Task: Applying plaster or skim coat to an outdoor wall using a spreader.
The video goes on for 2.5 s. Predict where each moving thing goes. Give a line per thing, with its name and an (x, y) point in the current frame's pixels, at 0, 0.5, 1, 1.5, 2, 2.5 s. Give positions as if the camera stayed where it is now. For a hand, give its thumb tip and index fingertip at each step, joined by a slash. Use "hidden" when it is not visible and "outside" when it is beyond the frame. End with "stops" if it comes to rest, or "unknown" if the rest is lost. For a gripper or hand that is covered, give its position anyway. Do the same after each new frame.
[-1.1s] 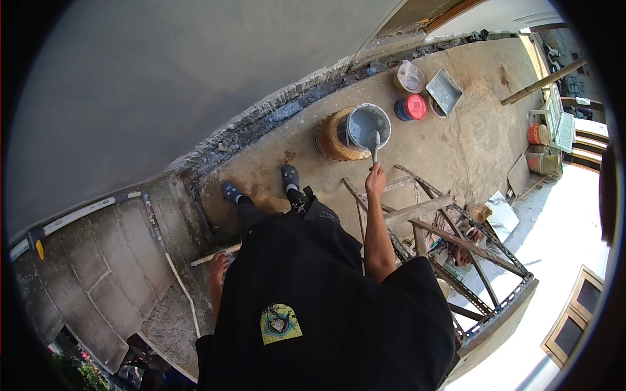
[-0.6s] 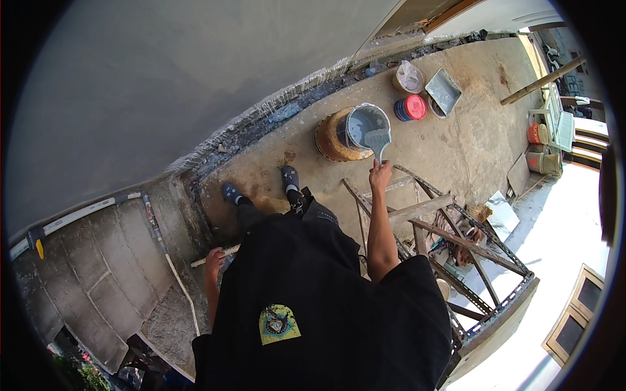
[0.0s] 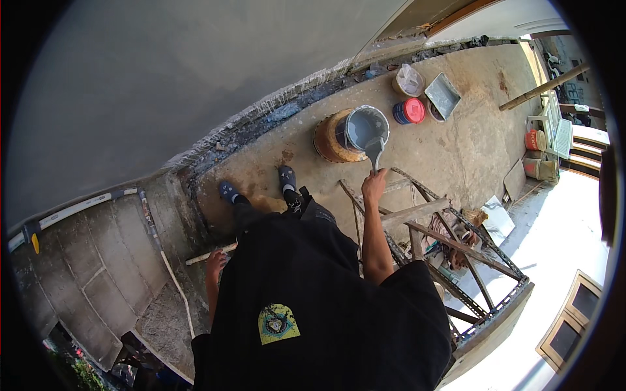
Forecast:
plaster-coated putty scraper: (375, 153) (375, 153) (374, 151) (378, 149) (379, 151) (351, 124)
left hand: (218, 251)/(222, 249) (218, 247)/(220, 247) (220, 249)/(222, 248) (220, 251)/(223, 250) (216, 249)/(220, 249) (212, 262)/(214, 257)
right hand: (373, 172)/(379, 174) (373, 170)/(376, 173) (369, 170)/(372, 173) (372, 167)/(375, 171) (374, 168)/(376, 171) (344, 137)/(342, 143)

